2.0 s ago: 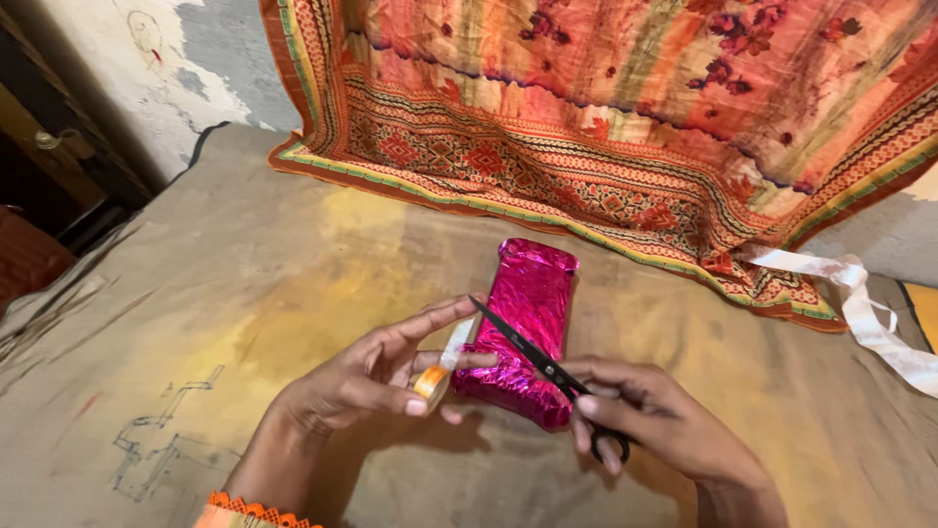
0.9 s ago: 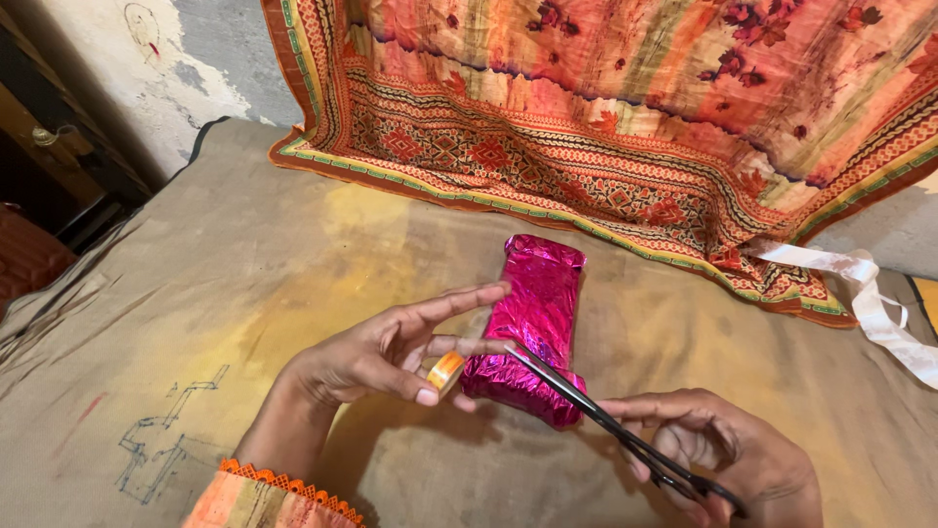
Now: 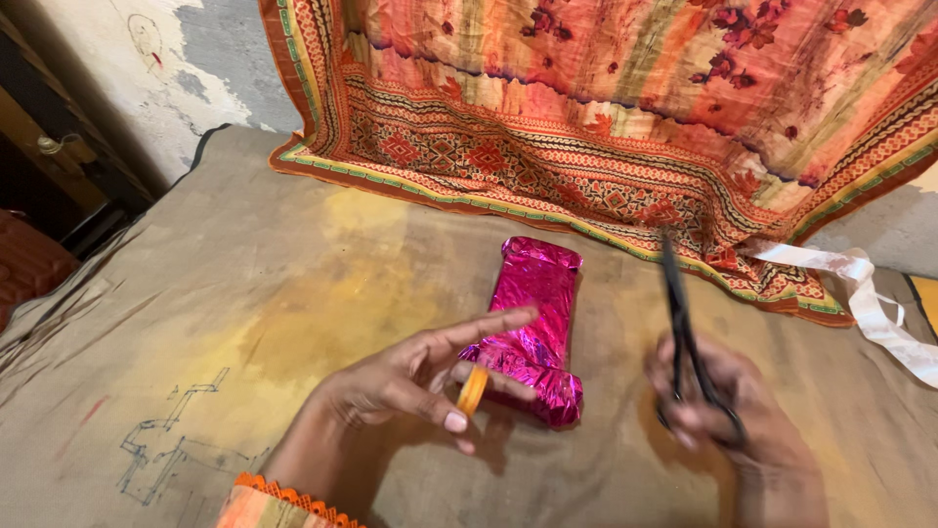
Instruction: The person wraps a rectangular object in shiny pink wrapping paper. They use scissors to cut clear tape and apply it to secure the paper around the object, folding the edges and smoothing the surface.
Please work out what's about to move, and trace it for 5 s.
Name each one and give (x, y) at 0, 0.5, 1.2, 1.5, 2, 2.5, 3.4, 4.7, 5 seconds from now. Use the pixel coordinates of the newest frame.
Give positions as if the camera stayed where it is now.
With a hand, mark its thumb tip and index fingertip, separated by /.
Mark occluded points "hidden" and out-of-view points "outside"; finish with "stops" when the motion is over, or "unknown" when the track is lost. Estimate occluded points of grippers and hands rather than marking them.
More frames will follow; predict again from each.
black scissors: (683, 334) (642, 295) (620, 302) (637, 318) (602, 417) (600, 410) (620, 367) (608, 329) (608, 329)
small orange roll of clear tape: (472, 392) (499, 425) (482, 461) (452, 405) (462, 398) (467, 400) (489, 431) (521, 390) (501, 378)
left hand: (460, 430)/(534, 315) (509, 449)/(563, 366) (478, 497)/(555, 380) (443, 433)/(519, 324) (447, 416)/(523, 320) (452, 414)/(531, 324) (492, 458)/(546, 334) (516, 388)/(510, 303) (509, 396)/(493, 301)
right hand: (676, 414)/(658, 350) (580, 347)/(616, 315) (581, 356)/(599, 320) (641, 401)/(621, 325) (697, 510)/(597, 417) (660, 474)/(602, 417) (620, 412)/(632, 395) (561, 375)/(555, 373) (575, 359)/(569, 358)

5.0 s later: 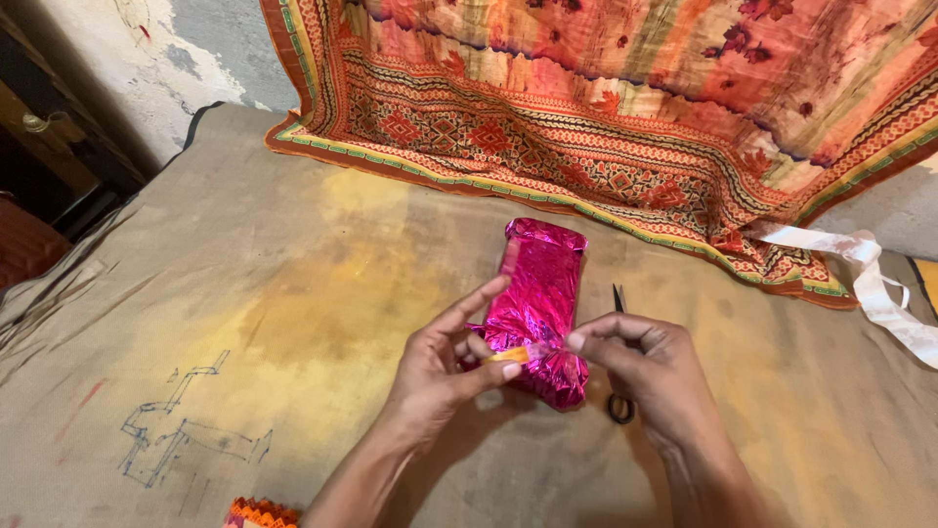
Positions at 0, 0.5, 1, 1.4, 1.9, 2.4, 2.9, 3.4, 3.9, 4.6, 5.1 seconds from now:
small orange roll of clear tape: (507, 361) (430, 378) (446, 447) (451, 440) (427, 417) (416, 411) stops
left hand: (517, 378)/(500, 284) (431, 401)/(443, 286) (452, 472)/(503, 354) (448, 467)/(495, 415) (422, 444)/(466, 397) (531, 411)/(545, 367) (522, 382)/(535, 345) (519, 389)/(531, 352) (512, 385)/(530, 352) (511, 389)/(531, 355) (513, 380)/(532, 348)
right hand: (583, 341)/(576, 341) (584, 352)/(573, 351) (549, 341)/(535, 319) (577, 320)/(570, 318) (650, 297)/(644, 299) (636, 301)/(632, 297) (578, 320)/(579, 305) (553, 337)/(553, 326) (565, 319)/(563, 308) (604, 263)/(595, 262) (564, 336)/(563, 325)

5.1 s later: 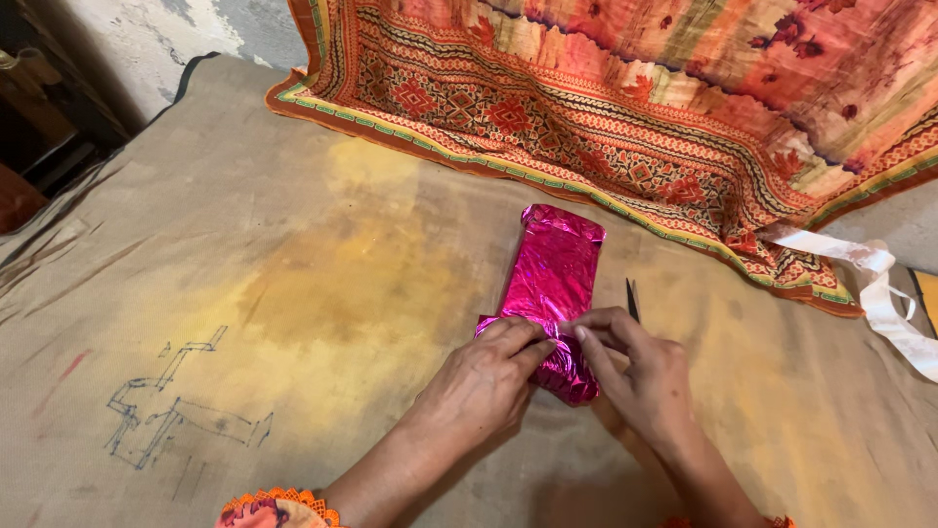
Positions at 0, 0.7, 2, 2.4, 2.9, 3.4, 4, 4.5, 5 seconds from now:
small orange roll of clear tape: (420, 399) (420, 399) (442, 421) (451, 424) (462, 427) (476, 448) (480, 434) (483, 422) (499, 414)
left hand: (529, 374)/(550, 342) (521, 376)/(550, 334) (453, 448)/(459, 411) (454, 434)/(464, 409) (481, 447)/(476, 418) (491, 507)/(512, 418) (519, 407)/(542, 383) (513, 430)/(564, 361) (533, 425)/(590, 372)
right hand: (583, 332)/(582, 320) (554, 396)/(561, 359) (519, 425)/(538, 363) (471, 463)/(485, 419) (486, 431)/(488, 397) (545, 385)/(551, 349) (575, 360)/(579, 320) (573, 358)/(575, 321) (598, 346)/(592, 317)

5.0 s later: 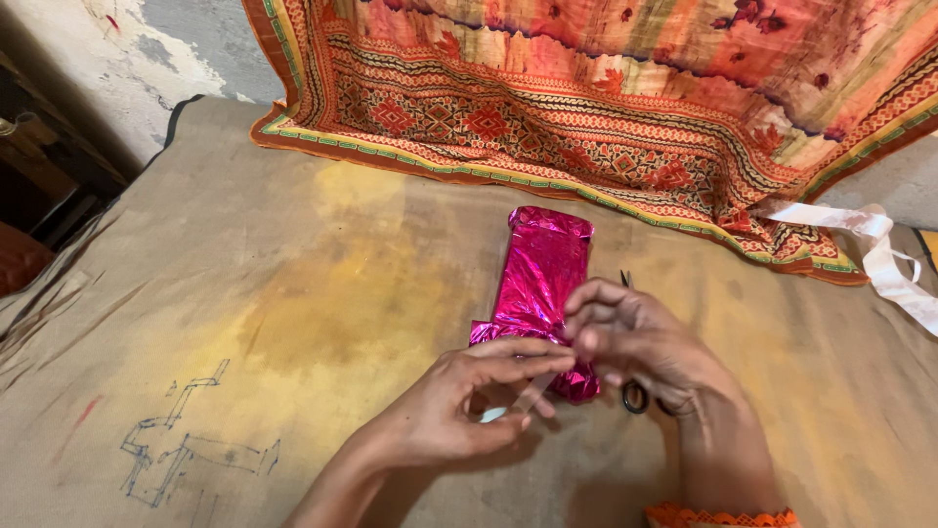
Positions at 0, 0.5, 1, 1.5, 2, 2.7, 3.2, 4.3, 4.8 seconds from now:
black scissors: (633, 390) (631, 337) (648, 342) (577, 384) (591, 375) (603, 396) (582, 393) (634, 323) (621, 317)
small orange roll of clear tape: (494, 415) (485, 399) (476, 383) (468, 368) (437, 386) (442, 390) (451, 398) (459, 435) (466, 456)
left hand: (521, 422)/(572, 364) (546, 394)/(574, 331) (521, 380)/(546, 309) (490, 386)/(512, 287) (450, 407)/(501, 277) (458, 406)/(516, 282) (474, 416)/(533, 296) (480, 458)/(550, 325) (478, 484)/(561, 360)
right hand: (582, 337)/(575, 310) (625, 342)/(647, 337) (634, 335)/(621, 339) (581, 398)/(539, 347) (644, 456)/(565, 353) (702, 457)/(599, 389) (653, 452)/(588, 388) (647, 348)/(647, 344) (581, 326)/(566, 327)

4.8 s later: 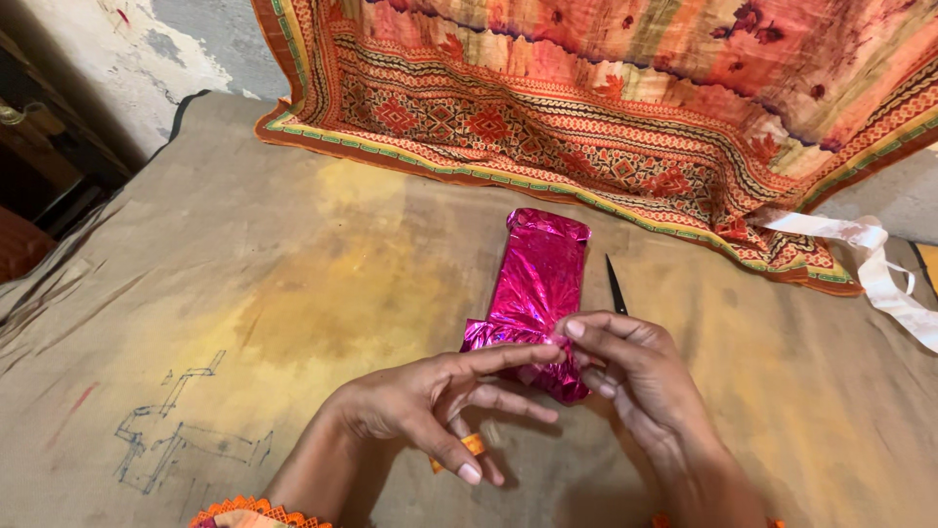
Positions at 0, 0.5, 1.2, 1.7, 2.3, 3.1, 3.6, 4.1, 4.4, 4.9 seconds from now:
small orange roll of clear tape: (459, 452) (464, 455) (453, 461) (453, 461) (453, 461) (453, 461) (467, 459) (484, 439) (502, 429) (515, 435)
left hand: (468, 479)/(555, 361) (472, 500)/(526, 418) (504, 368)/(512, 338) (490, 357)/(499, 320) (497, 357)/(517, 322) (471, 395)/(477, 360) (487, 480)/(474, 417) (484, 469)/(531, 402) (500, 459)/(572, 407) (521, 467)/(584, 396)
right hand: (578, 328)/(564, 329) (617, 302)/(607, 307) (569, 278)/(568, 274) (527, 333)/(532, 323) (530, 365)/(530, 335) (512, 456)/(496, 428) (501, 453)/(498, 439) (563, 414)/(558, 401) (584, 386)/(577, 379) (586, 368)/(585, 362)

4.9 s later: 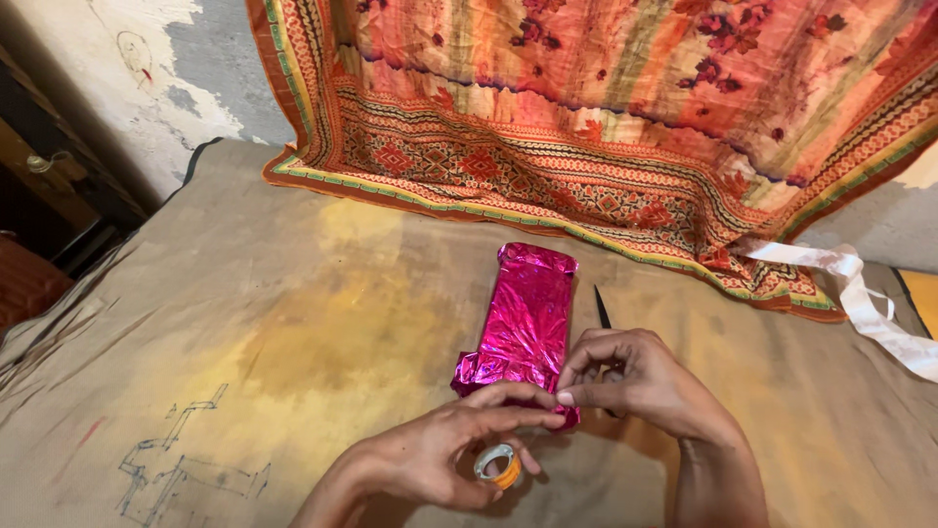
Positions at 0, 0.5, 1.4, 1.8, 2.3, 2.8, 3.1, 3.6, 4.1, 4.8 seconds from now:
black scissors: (604, 314) (604, 314) (571, 331) (562, 388) (568, 424) (580, 439) (576, 438) (623, 384) (619, 341) (619, 351)
small orange roll of clear tape: (498, 466) (501, 446) (474, 397) (449, 405) (441, 417) (449, 438) (451, 442) (449, 448) (465, 467) (472, 481)
left hand: (503, 498)/(561, 426) (497, 470)/(556, 392) (490, 391)/(514, 335) (455, 431)/(488, 320) (439, 452)/(488, 320) (441, 479)/(509, 346) (443, 482)/(513, 349) (442, 486)/(507, 349) (452, 497)/(521, 368) (448, 513)/(530, 384)
right hand: (565, 399)/(565, 393) (614, 363)/(629, 357) (567, 354)/(574, 348) (564, 413)/(542, 403) (639, 503)/(561, 404) (667, 500)/(575, 426) (656, 498)/(577, 429) (660, 430)/(631, 384) (636, 378)/(648, 363) (646, 383)/(649, 372)

